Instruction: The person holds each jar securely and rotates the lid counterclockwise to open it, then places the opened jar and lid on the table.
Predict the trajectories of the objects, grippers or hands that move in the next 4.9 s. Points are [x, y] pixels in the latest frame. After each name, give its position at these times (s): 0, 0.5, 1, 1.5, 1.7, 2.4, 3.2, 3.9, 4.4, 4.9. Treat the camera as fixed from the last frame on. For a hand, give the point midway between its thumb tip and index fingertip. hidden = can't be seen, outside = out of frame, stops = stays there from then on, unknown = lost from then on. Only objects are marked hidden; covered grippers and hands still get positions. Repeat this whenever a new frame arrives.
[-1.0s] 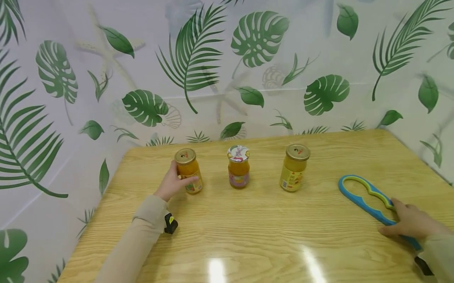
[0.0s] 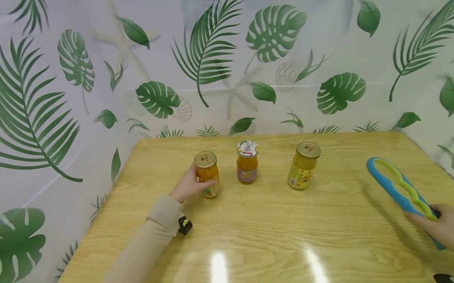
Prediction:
slim glass jar of orange fruit: [209, 178] [220, 191] [223, 197] [223, 198] [223, 197] [224, 196] [226, 195] stops
small gold metal lid: [205, 160] [218, 171] [220, 176] [221, 176] [221, 176] [222, 175] [225, 175] [225, 174] [225, 174] [228, 171]
blue and green jar opener: [375, 185] [366, 170] [258, 165] [223, 177] [220, 177] [221, 175] [223, 174] [222, 173] [223, 174] [225, 170]
left hand: [220, 169] [231, 178] [234, 183] [234, 185] [234, 185] [234, 183] stops

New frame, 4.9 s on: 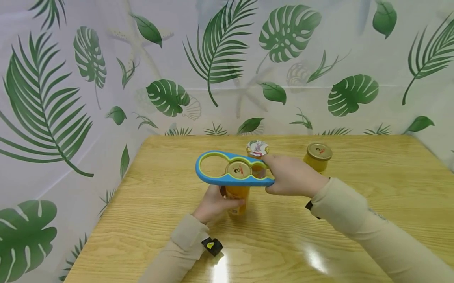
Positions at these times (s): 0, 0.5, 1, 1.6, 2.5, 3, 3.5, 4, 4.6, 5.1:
slim glass jar of orange fruit: [238, 195] [237, 195] [238, 199] [242, 205] [241, 207] [230, 186] [219, 165] [220, 162] [218, 160] [217, 157]
small gold metal lid: [238, 171] [237, 172] [239, 175] [245, 184] [247, 178] [256, 177] [264, 177] [257, 206] [240, 208] [219, 206]
blue and green jar opener: [238, 170] [237, 171] [238, 175] [242, 186] [243, 181] [261, 156] [269, 181] [261, 214] [242, 218] [222, 216]
left hand: [247, 183] [251, 182] [252, 184] [258, 191] [256, 193] [243, 179] [234, 160] [234, 158] [231, 157] [212, 161]
right hand: [268, 174] [268, 175] [270, 176] [266, 172] [267, 169] [278, 178] [275, 203] [265, 231] [245, 231] [224, 226]

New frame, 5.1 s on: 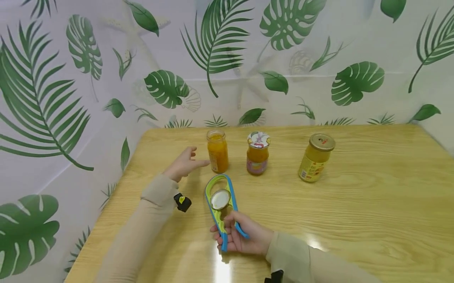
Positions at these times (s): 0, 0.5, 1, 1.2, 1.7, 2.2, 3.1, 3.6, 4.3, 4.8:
small gold metal lid: [221, 200] [210, 197] [209, 198] [207, 197] [209, 196] [218, 195] stops
blue and green jar opener: [223, 209] [214, 206] [212, 207] [211, 207] [211, 205] [212, 204] [227, 172] [266, 164] [303, 160] [304, 159]
left hand: [213, 154] [204, 183] [209, 195] [214, 197] [214, 195] [213, 193] [229, 172] [253, 161] [265, 144] [268, 150]
right hand: [226, 219] [217, 214] [217, 217] [216, 216] [221, 215] [222, 213] [233, 188] [268, 178] [303, 178] [304, 179]

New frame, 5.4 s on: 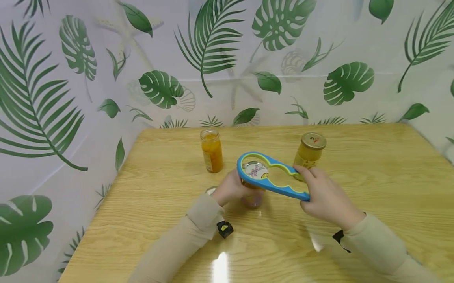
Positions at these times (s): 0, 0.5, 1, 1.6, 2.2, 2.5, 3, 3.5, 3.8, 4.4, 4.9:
short glass jar with purple label: [252, 191] [252, 196] [252, 196] [253, 196] [253, 200] [252, 200] [252, 197] [250, 198] [251, 207] [254, 198] [250, 170]
white patterned lid: [255, 170] [253, 173] [254, 173] [254, 174] [254, 178] [254, 177] [253, 175] [255, 172] [255, 180] [266, 160] [285, 149]
blue and green jar opener: [275, 176] [274, 182] [275, 181] [275, 182] [275, 182] [275, 182] [275, 182] [280, 177] [282, 181] [288, 166] [303, 173]
left hand: [265, 178] [263, 183] [264, 183] [264, 181] [264, 184] [262, 181] [264, 187] [262, 188] [261, 192] [263, 196] [261, 171]
right hand: [300, 179] [300, 183] [301, 184] [300, 185] [299, 183] [299, 182] [301, 185] [307, 179] [309, 175] [307, 172] [306, 192]

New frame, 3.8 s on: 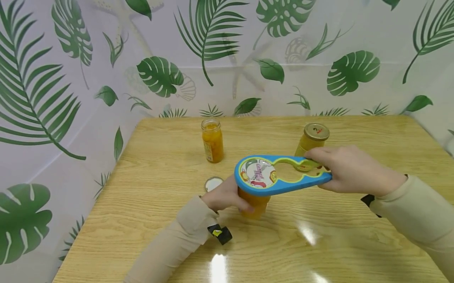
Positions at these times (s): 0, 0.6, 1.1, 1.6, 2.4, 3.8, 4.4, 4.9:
short glass jar with purple label: [253, 200] [256, 191] [252, 162] [258, 149] [260, 146] stops
white patterned lid: [258, 173] [269, 153] [289, 141] [297, 162] [290, 178] [259, 183] stops
blue and green jar opener: [284, 174] [290, 159] [305, 166] [309, 190] [295, 205] [265, 201] [313, 175] [349, 170]
left hand: [263, 185] [265, 188] [263, 164] [267, 150] [269, 146] [239, 154] [271, 152] [307, 144]
right hand: [311, 168] [310, 166] [307, 185] [307, 208] [293, 219] [263, 208] [302, 193] [330, 184]

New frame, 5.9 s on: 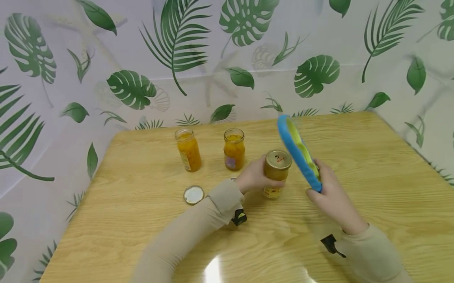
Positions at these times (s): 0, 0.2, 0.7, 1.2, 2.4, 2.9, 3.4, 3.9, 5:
glass jar of yellow fruit with yellow label: [275, 178] [265, 189] [242, 201] [240, 203] [240, 205] [240, 205] [237, 207] [237, 205] [236, 197]
wide gold metal lid: [278, 160] [268, 169] [243, 180] [240, 180] [240, 181] [240, 181] [239, 183] [239, 182] [277, 162]
blue and green jar opener: [300, 154] [276, 167] [245, 178] [238, 179] [238, 180] [238, 180] [237, 182] [237, 181] [282, 162]
left hand: [283, 168] [276, 179] [255, 188] [252, 189] [255, 185] [254, 187] [252, 189] [249, 190] [247, 193]
right hand: [309, 172] [302, 175] [278, 176] [265, 179] [263, 182] [268, 186] [265, 182] [266, 180] [282, 185]

